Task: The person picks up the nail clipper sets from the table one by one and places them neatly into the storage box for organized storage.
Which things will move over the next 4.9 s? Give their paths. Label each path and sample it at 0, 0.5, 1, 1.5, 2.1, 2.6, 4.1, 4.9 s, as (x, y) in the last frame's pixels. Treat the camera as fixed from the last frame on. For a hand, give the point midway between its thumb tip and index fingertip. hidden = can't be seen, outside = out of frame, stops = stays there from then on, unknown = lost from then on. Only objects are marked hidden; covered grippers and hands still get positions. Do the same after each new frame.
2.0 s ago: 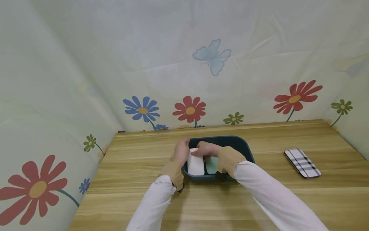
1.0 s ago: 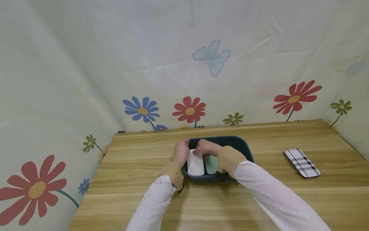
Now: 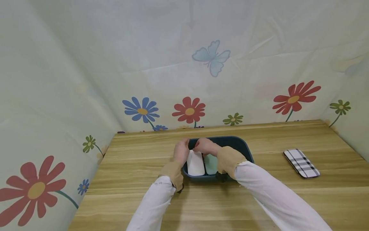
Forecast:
right hand: (197, 149) (198, 147) (200, 146) (202, 145) (204, 144) (207, 144) (216, 141) (220, 140)

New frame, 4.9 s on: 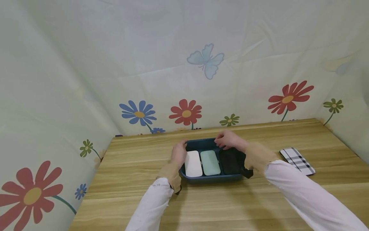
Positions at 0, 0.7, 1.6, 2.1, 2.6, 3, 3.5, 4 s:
right hand: (217, 140) (220, 139) (225, 138) (229, 138) (232, 136) (238, 136) (247, 136) (255, 139)

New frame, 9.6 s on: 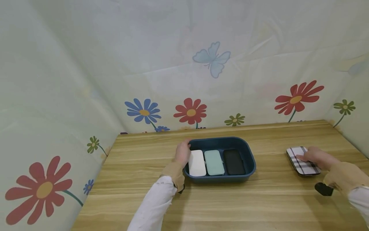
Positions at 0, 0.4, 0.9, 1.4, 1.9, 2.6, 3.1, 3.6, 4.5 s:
plaid nail clipper case: hidden hidden hidden hidden (276, 144) (260, 142) (250, 143) (241, 145) (227, 150)

